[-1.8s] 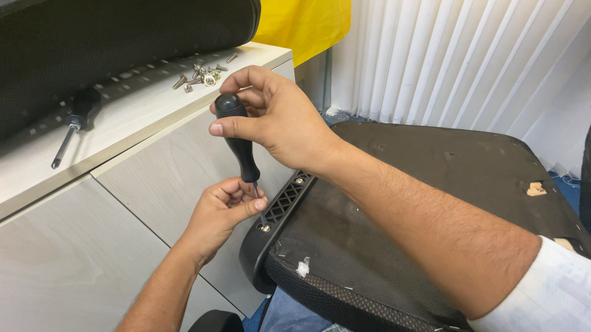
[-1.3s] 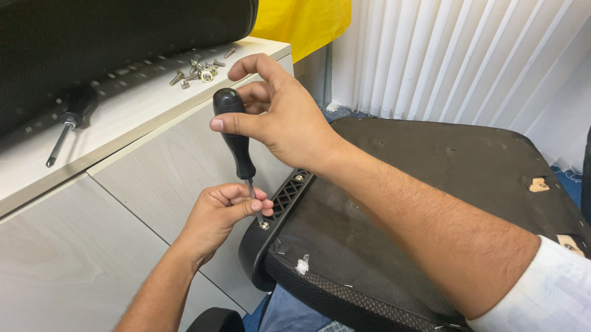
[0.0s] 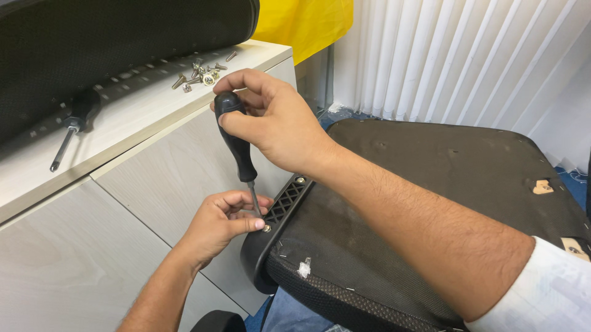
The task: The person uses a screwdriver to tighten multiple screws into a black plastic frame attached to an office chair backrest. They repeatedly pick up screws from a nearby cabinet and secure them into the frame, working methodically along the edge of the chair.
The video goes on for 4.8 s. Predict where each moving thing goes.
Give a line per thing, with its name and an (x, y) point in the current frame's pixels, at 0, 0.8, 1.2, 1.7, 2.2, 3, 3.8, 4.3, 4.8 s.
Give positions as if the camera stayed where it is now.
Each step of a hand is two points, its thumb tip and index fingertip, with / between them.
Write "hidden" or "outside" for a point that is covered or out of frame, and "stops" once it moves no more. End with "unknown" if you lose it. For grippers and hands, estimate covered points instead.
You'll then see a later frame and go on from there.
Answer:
left hand: (263, 224)/(265, 209) (257, 225)/(260, 228) (255, 223)/(258, 225) (262, 229)/(265, 227) (267, 227)/(270, 224) (255, 187)/(255, 180) (247, 175)/(256, 165) (248, 178)/(250, 162) (249, 179)/(250, 167)
right hand: (218, 116)/(212, 88) (213, 124)/(218, 95) (225, 119)/(211, 97) (222, 120)/(209, 93) (222, 112)/(209, 91) (216, 128)/(213, 100) (225, 107)/(211, 90) (218, 110)/(209, 88) (220, 113)/(214, 85)

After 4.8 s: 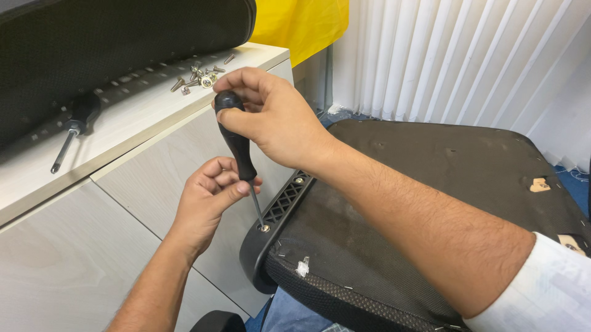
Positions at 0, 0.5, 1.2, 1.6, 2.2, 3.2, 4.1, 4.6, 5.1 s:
black-handled flathead screwdriver: (243, 157) (243, 158) (243, 158) (245, 158) (245, 155) (252, 155) (253, 153) (308, 151) (322, 159)
left hand: (248, 178)/(249, 166) (256, 184)/(252, 171) (252, 185)/(255, 174) (254, 183)/(254, 169) (258, 217)/(263, 206) (263, 210)/(273, 229) (261, 210)/(273, 217) (267, 225)/(264, 221) (265, 226)/(258, 229)
right hand: (219, 113)/(212, 85) (217, 123)/(220, 80) (226, 112)/(214, 89) (218, 127)/(212, 96) (224, 120)/(220, 82) (226, 120)/(223, 91) (231, 124)/(226, 79) (295, 109)/(298, 87) (311, 117)/(316, 102)

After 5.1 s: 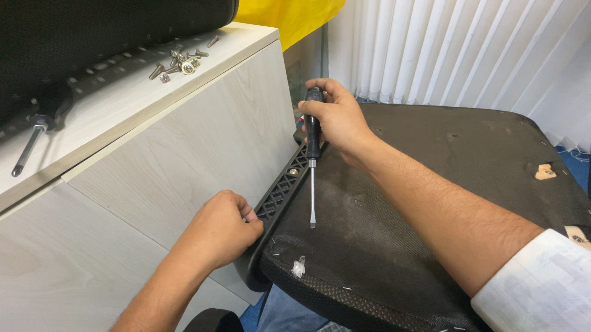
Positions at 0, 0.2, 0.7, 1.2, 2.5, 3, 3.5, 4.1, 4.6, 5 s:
black-handled flathead screwdriver: (313, 150) (319, 137) (356, 93) (365, 70) (348, 86) (347, 87) (344, 85) (334, 82) stops
left hand: (254, 224)/(246, 228) (257, 223)/(248, 227) (315, 138)/(312, 156) (319, 129)/(316, 151) (324, 137)/(329, 158) (325, 139)/(329, 160) (324, 139)/(328, 159) (319, 134)/(312, 151) (319, 140)/(320, 130) (320, 140)/(329, 132)
right hand: (300, 105)/(306, 87) (310, 95)/(325, 71) (364, 55)/(390, 47) (360, 29)/(399, 11) (338, 53)/(364, 38) (341, 43)/(363, 33) (336, 42)/(357, 43) (326, 56)/(329, 30) (331, 53)/(333, 30) (330, 52)/(332, 26)

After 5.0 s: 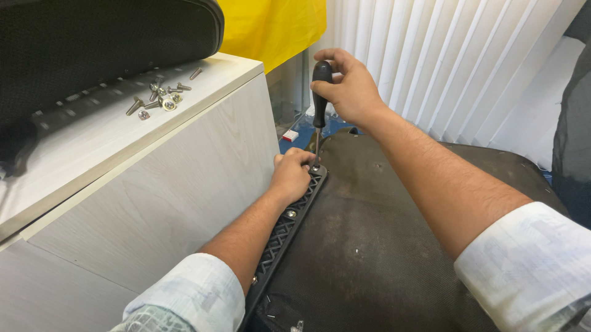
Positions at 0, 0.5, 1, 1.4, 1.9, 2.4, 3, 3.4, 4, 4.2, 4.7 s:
left hand: (307, 167)/(316, 159) (315, 152)/(323, 148) (319, 155)/(318, 155) (313, 153)/(320, 151) (317, 153)/(319, 153) (313, 150)/(319, 151) (314, 154)/(317, 152) (305, 167)/(302, 178) (307, 165)/(312, 176) stops
right hand: (316, 86)/(317, 61) (311, 85)/(312, 67) (310, 82)/(315, 60) (303, 85)/(307, 71) (304, 89)/(307, 74) (305, 90)/(306, 72) (316, 88)/(310, 59) (306, 90)/(310, 67) (310, 87)/(318, 69) (314, 85)/(315, 56) (311, 88)/(315, 65)

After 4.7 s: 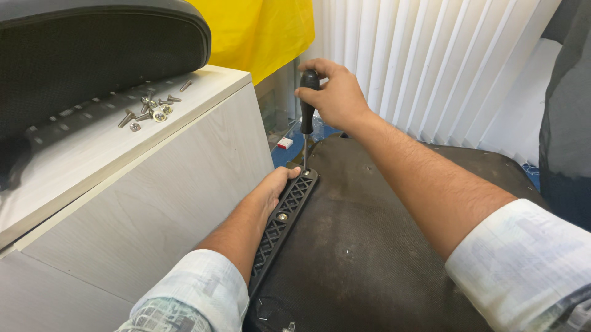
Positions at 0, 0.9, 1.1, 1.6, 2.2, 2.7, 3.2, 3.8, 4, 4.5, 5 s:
right hand: (300, 93)/(304, 71) (294, 94)/(297, 81) (307, 87)/(303, 61) (299, 91)/(296, 67) (299, 93)/(294, 71) (300, 92)/(300, 67) (297, 98)/(297, 79) (288, 91)/(292, 70) (295, 89)/(291, 69) (298, 93)/(292, 73) (283, 92)/(291, 77)

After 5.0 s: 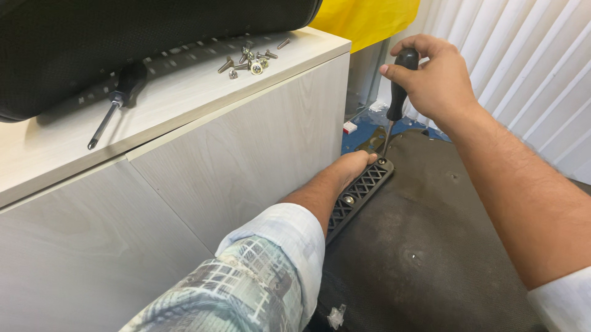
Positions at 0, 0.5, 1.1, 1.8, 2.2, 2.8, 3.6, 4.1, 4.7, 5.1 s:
right hand: (383, 71)/(394, 57) (403, 69)/(404, 51) (404, 69)/(405, 49) (399, 71)/(405, 51) (384, 71)/(399, 53) (398, 73)/(402, 58) (400, 74)/(400, 58) (406, 73)/(400, 63) (397, 80)/(398, 64) (401, 77)/(393, 62)

